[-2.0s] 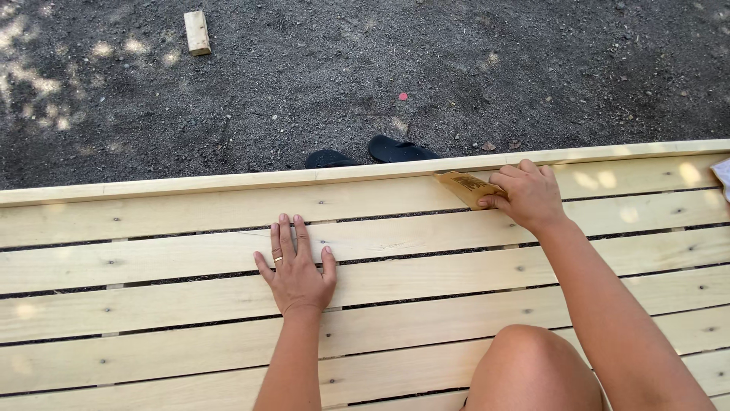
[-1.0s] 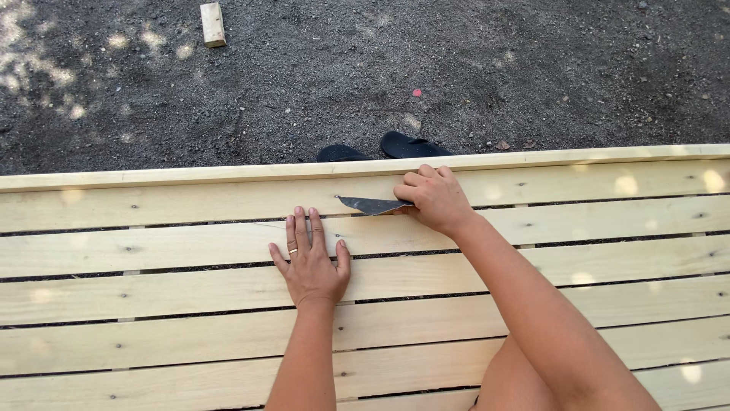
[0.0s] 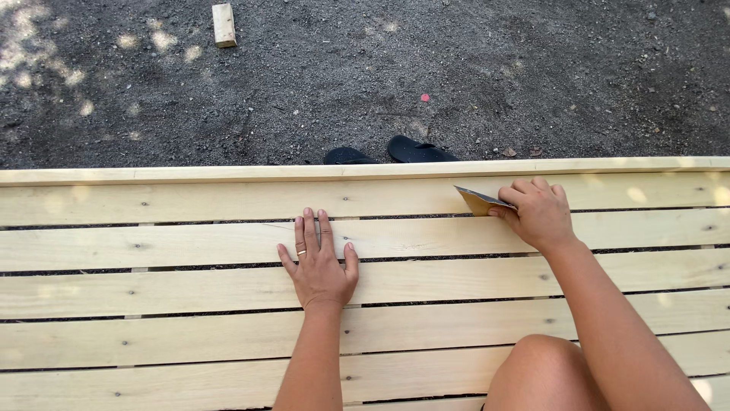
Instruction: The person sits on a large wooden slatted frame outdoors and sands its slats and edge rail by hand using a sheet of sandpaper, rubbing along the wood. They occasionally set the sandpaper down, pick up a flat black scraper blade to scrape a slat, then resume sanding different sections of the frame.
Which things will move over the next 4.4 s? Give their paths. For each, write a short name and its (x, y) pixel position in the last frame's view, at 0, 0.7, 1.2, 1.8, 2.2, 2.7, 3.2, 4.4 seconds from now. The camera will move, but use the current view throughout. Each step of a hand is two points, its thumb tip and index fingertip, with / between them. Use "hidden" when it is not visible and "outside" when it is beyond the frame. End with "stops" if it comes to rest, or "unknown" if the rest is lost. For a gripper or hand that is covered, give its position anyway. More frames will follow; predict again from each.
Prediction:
tan and black sandpaper sheet: (485, 202) (469, 201) (492, 198) (470, 212) (452, 213) (424, 215) (564, 184) (564, 175)
left hand: (347, 247)/(320, 211) (345, 248)/(319, 212) (345, 248)/(319, 212) (346, 248)/(319, 213) (346, 247)/(319, 212) (345, 247)/(318, 211) (349, 242)/(337, 211) (451, 215)/(449, 214)
right hand: (489, 211)/(501, 201) (472, 214)/(485, 197) (494, 214)/(509, 199) (503, 212)/(500, 207) (487, 215)/(476, 207) (457, 213)/(454, 208) (528, 193)/(534, 188) (537, 183)/(531, 181)

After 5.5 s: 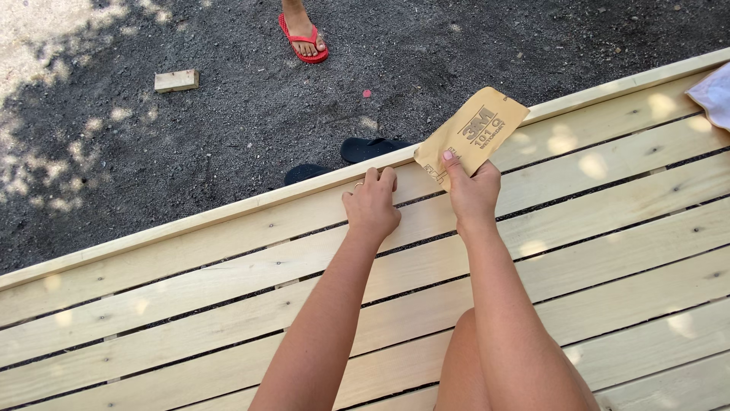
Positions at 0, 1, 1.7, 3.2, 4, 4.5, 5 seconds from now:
tan and black sandpaper sheet: (472, 137) (436, 152) (420, 162) (412, 215) (372, 228) (332, 244) (330, 244)
left hand: (386, 210)/(391, 188) (374, 237)/(368, 201) (288, 255)/(258, 231) unknown
right hand: (447, 152)/(445, 151) (443, 160)/(436, 170) (424, 178)/(427, 178) (424, 193)/(420, 193) (393, 202)/(387, 204) (358, 214)/(351, 214) (359, 214)/(349, 214)

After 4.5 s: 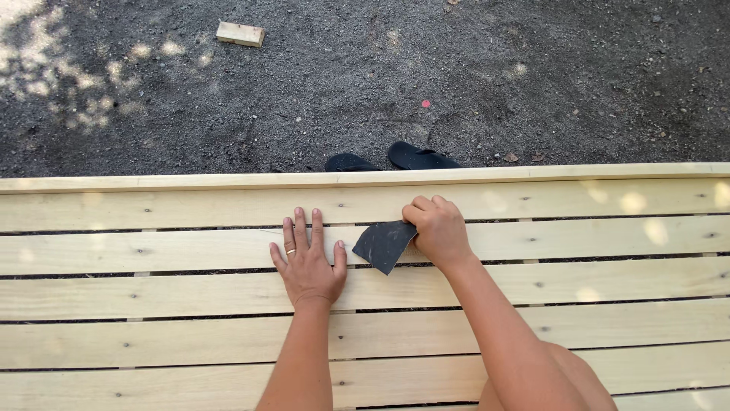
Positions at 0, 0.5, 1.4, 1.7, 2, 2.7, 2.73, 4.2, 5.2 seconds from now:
tan and black sandpaper sheet: (387, 244) (384, 244) (482, 194) (388, 221) (501, 202) (363, 214) (363, 215) (310, 231) (285, 220)
left hand: (338, 243)/(315, 209) (337, 244)/(315, 210) (336, 243)/(314, 209) (332, 240)/(314, 209) (331, 242)/(315, 211) (330, 236)/(316, 204) (321, 239)/(310, 206) (196, 279)/(151, 266) (197, 277)/(153, 264)
right hand: (419, 223)/(415, 221) (420, 223)/(412, 221) (478, 204)/(491, 183) (354, 257)/(368, 213) (480, 215)/(480, 189) (336, 242)/(338, 211) (348, 239)/(348, 207) (270, 258)/(281, 209) (247, 237)/(251, 210)

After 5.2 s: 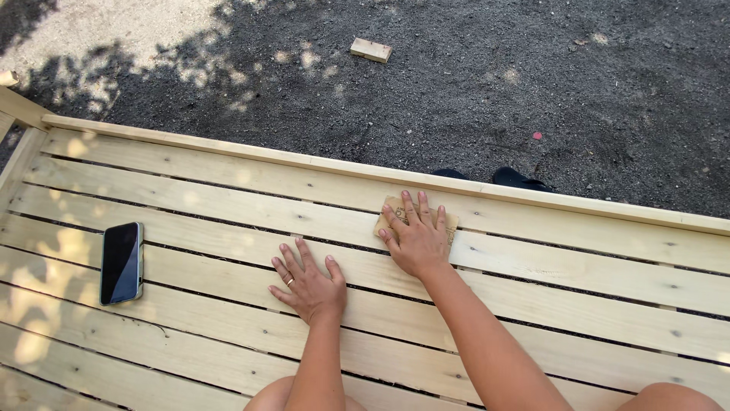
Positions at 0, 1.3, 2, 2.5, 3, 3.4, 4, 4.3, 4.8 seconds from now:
tan and black sandpaper sheet: (416, 224) (435, 221) (463, 168) (487, 203) (533, 219) (531, 228) (526, 282) (383, 235) (638, 261)
left hand: (328, 258)/(296, 239) (328, 255)/(297, 236) (414, 186)/(394, 156) (474, 177)/(471, 143) (521, 207)/(504, 160) (527, 231)/(509, 182) (335, 276)/(306, 257) (336, 283)/(307, 261) (342, 281)/(312, 258)
right hand: (382, 232)/(386, 209) (402, 233)/(405, 207) (465, 171)/(468, 150) (502, 187)/(476, 176) (591, 224)/(524, 207) (548, 220)/(515, 216) (493, 289)/(513, 259) (365, 257)/(364, 223) (599, 252)/(614, 232)

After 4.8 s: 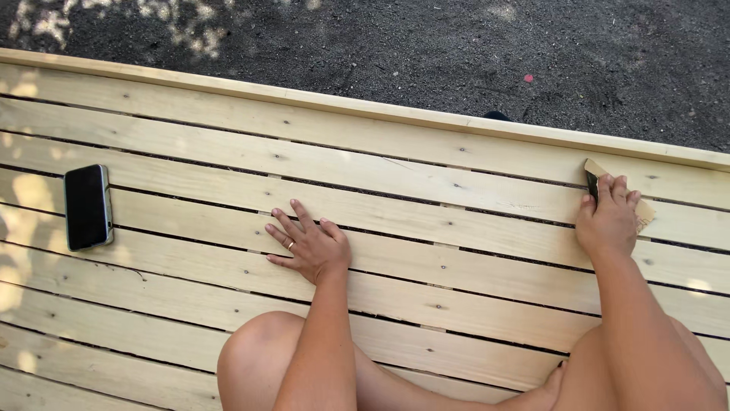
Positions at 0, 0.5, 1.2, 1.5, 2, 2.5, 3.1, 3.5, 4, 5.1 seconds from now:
tan and black sandpaper sheet: (617, 196) (475, 156) (354, 132) (563, 169) (352, 173) (503, 187) (546, 183) (390, 165) (630, 211) (383, 164)
right hand: (580, 190)/(597, 170) (457, 181)/(457, 155) (340, 151)/(335, 126) (542, 182)/(547, 157) (344, 197)/(339, 171) (476, 202)/(488, 175) (520, 196)/(527, 169) (374, 185)/(375, 156) (587, 207)/(609, 187) (371, 183)/(368, 157)

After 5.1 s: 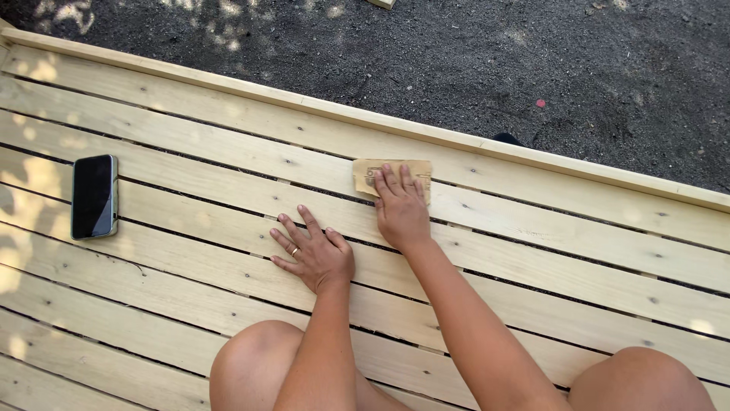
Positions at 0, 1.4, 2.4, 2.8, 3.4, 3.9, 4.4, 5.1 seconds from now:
tan and black sandpaper sheet: (392, 180) (546, 210) (594, 270) (592, 270) stops
left hand: (329, 232)/(300, 207) (330, 230)/(300, 205) (483, 263)/(473, 225) (482, 268)/(482, 242) (489, 252)/(485, 247) (500, 253)/(501, 252) (493, 258)/(497, 259) (463, 250)/(472, 228)
right hand: (379, 199)/(378, 173) (517, 220)/(532, 196) (558, 273)/(586, 253) (558, 271)/(586, 252) (551, 273)/(581, 251) stops

